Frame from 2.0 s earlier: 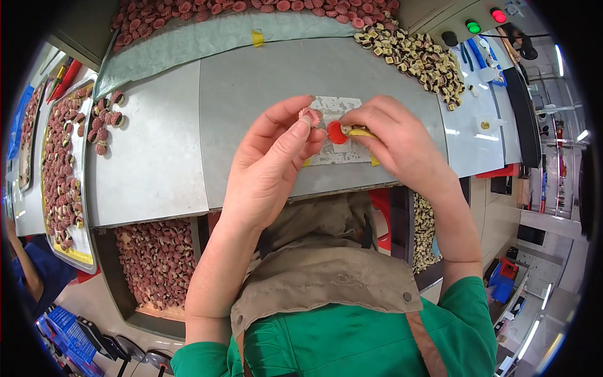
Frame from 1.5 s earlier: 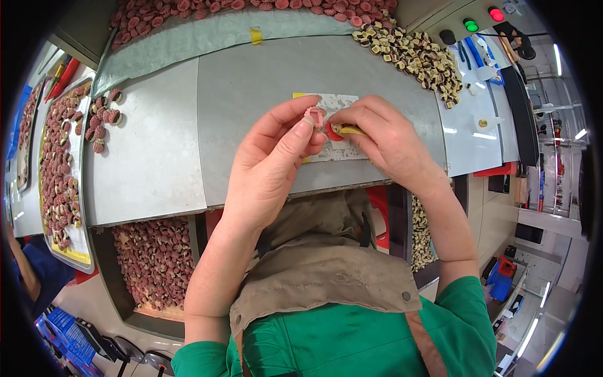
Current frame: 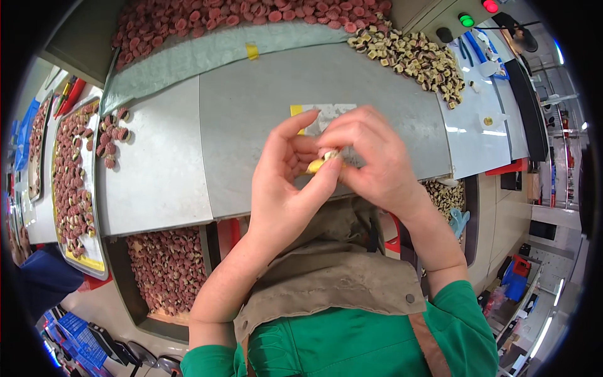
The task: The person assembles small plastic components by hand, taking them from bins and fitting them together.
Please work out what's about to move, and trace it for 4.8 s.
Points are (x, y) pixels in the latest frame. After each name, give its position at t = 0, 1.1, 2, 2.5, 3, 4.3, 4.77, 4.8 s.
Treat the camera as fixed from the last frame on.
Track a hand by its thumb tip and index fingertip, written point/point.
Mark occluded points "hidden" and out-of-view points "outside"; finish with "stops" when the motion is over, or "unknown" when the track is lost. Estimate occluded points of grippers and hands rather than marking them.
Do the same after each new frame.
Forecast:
pink plastic cap: (326, 152) (126, 122) stops
cream and brown plastic piece: (331, 156) (129, 125) stops
pink plastic cap: hidden (242, 47) (303, 142) (297, 142) (301, 142) (326, 162) stops
cream and brown plastic piece: hidden hidden (373, 102) (332, 139) (330, 142) (333, 166) stops
left hand: (336, 162)/(309, 114) (248, 54)/(247, 45) (287, 155)/(299, 120) (281, 149)/(294, 122) (286, 149)/(297, 122) (314, 167)/(308, 122) (332, 177)/(306, 120) (331, 176)/(307, 120)
right hand: (329, 161)/(324, 143) (381, 91)/(385, 83) (380, 109)/(377, 96) (344, 146)/(338, 132) (343, 148)/(335, 134) (321, 181)/(321, 140) (318, 171)/(323, 156) (317, 171)/(322, 156)

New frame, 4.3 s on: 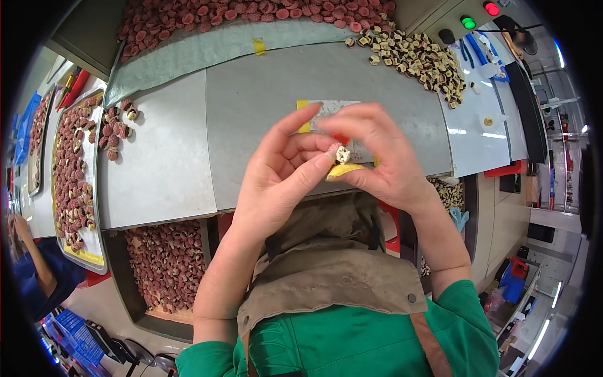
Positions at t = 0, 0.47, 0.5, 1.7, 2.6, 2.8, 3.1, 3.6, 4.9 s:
pink plastic cap: hidden hidden hidden hidden (290, 110) (311, 123) (303, 123) (297, 128) (320, 124)
cream and brown plastic piece: hidden hidden hidden (385, 96) (368, 117) (345, 134) (340, 136) (340, 133) (329, 126)
left hand: (325, 154)/(318, 111) (341, 166)/(316, 110) (341, 165)/(317, 110) (275, 19)/(265, 11) (286, 118)/(286, 104) (297, 126)/(307, 109) (281, 125)/(296, 109) (271, 126)/(296, 110) (312, 134)/(313, 114)
right hand: (332, 169)/(332, 128) (327, 161)/(333, 145) (326, 160)/(332, 144) (386, 106)/(379, 86) (380, 124)/(373, 111) (358, 140)/(349, 125) (352, 141)/(343, 127) (354, 139)/(344, 126) (330, 142)/(331, 119)

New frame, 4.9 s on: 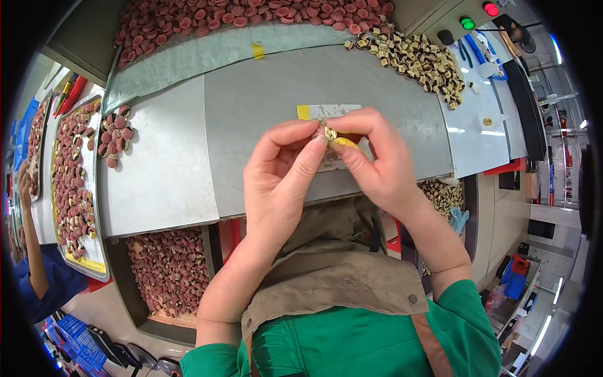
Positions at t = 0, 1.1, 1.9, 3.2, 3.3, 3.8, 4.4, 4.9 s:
pink plastic cap: (321, 132) (317, 145) hidden hidden hidden hidden hidden hidden
cream and brown plastic piece: (330, 134) (318, 151) hidden hidden hidden hidden hidden hidden
pink plastic cap: hidden hidden hidden (299, 134) (298, 135) (305, 135) (322, 143) (325, 147)
cream and brown plastic piece: hidden hidden hidden (359, 121) (345, 135) (338, 140) (338, 141) (332, 150)
left hand: (314, 142)/(314, 121) (320, 157)/(310, 123) (241, 38)/(232, 17) (278, 142)/(291, 116) (278, 145)/(290, 118) (290, 150)/(297, 121) (303, 150)/(315, 131) (315, 157)/(311, 128)
right hand: (332, 150)/(331, 127) (333, 165)/(327, 135) (371, 72)/(370, 59) (371, 129)/(362, 113) (360, 142)/(352, 127) (352, 146)/(338, 132) (343, 153)/(337, 130) (330, 169)/(331, 139)

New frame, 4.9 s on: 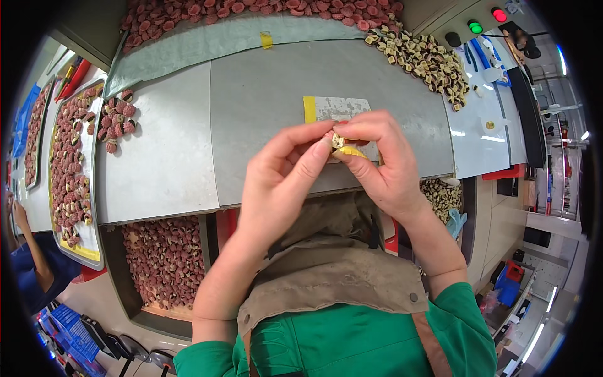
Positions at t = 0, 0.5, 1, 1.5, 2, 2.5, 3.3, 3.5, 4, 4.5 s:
pink plastic cap: (332, 139) (340, 148) (233, 111) (142, 92) stops
cream and brown plastic piece: (338, 141) (343, 154) (237, 114) (147, 92) stops
pink plastic cap: hidden hidden hidden hidden (282, 38) (269, 72) (315, 129) (316, 127) (316, 129) (322, 130)
cream and brown plastic piece: hidden hidden hidden hidden (383, 93) (380, 99) (346, 134) (346, 130) (350, 128) (335, 133)
left hand: (324, 145)/(321, 117) (349, 163)/(320, 105) (218, 104)/(219, 84) (302, 9)/outside (292, 41)/(290, 34) (274, 76)/(279, 57) (297, 127)/(314, 108) (300, 129)/(314, 106) (300, 130)/(314, 109) (308, 130)/(322, 112)
right hand: (338, 158)/(340, 128) (335, 159)/(341, 142) (375, 77)/(378, 62) (371, 56)/(372, 46) (388, 106)/(379, 86) (388, 106)/(383, 92) (360, 140)/(350, 125) (360, 138)/(350, 123) (361, 136)/(353, 121) (345, 138)/(337, 117)

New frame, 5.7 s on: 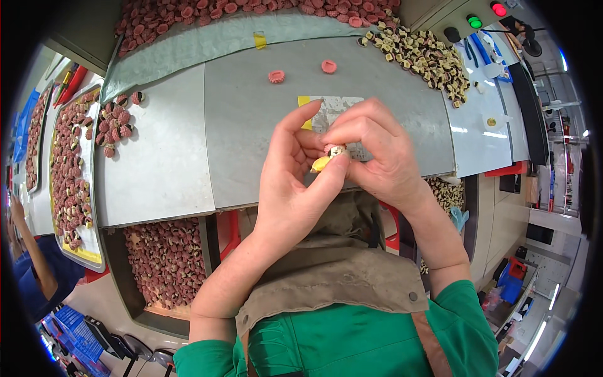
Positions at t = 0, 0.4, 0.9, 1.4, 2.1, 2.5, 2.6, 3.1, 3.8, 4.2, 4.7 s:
pink plastic cap: (332, 149) (238, 130) (137, 120) stops
cream and brown plastic piece: (338, 152) (237, 132) (141, 123) stops
pink plastic cap: (276, 76) (276, 76) (263, 81) (316, 127) (307, 127) (305, 124) (305, 125) (317, 129) (313, 129) (325, 142) hidden
cream and brown plastic piece: hidden hidden hidden (382, 94) (340, 130) (344, 134) (342, 132) (336, 126) (324, 129) (329, 146) hidden
left hand: (342, 158)/(313, 107) (186, 108)/(180, 83) (273, 86)/(272, 75) (318, 136)/(317, 112) (307, 140)/(307, 108) (289, 130)/(301, 106) (286, 130)/(300, 107) (294, 132)/(307, 114) (300, 137)/(299, 103) (329, 155)/(297, 96) (261, 133)/(256, 102)
right hand: (330, 157)/(331, 142) (379, 64)/(375, 55) (379, 79)/(389, 71) (392, 99)/(385, 87) (352, 140)/(344, 123) (357, 139)/(343, 127) (357, 138)/(343, 125) (339, 136)/(332, 114) (317, 147)/(319, 116) (316, 156)/(317, 134) (356, 122)/(357, 103)

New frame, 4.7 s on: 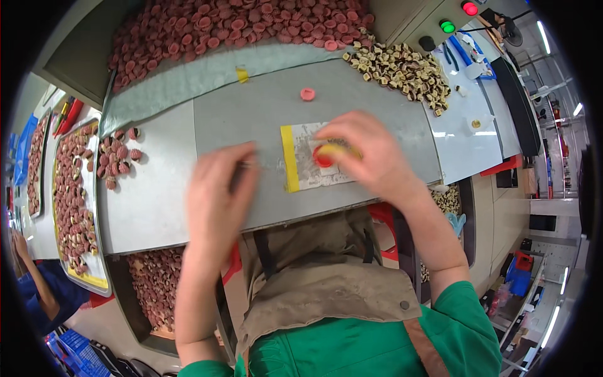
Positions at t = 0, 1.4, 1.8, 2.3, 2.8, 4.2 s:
pink plastic cap: (307, 94) (286, 160) (280, 157) stops
cream and brown plastic piece: hidden (356, 109) (352, 117) (352, 168) (319, 205) (388, 117)
left hand: (245, 168)/(238, 140) (281, 165)/(286, 141) (261, 165)/(279, 139) (263, 165)/(278, 138) (268, 169)/(279, 140) (264, 166)/(273, 140)
right hand: (332, 149)/(330, 131) (355, 118)/(355, 101) (361, 123)/(354, 110) (353, 141)/(346, 132) (331, 218)/(322, 196) (393, 123)/(394, 110)

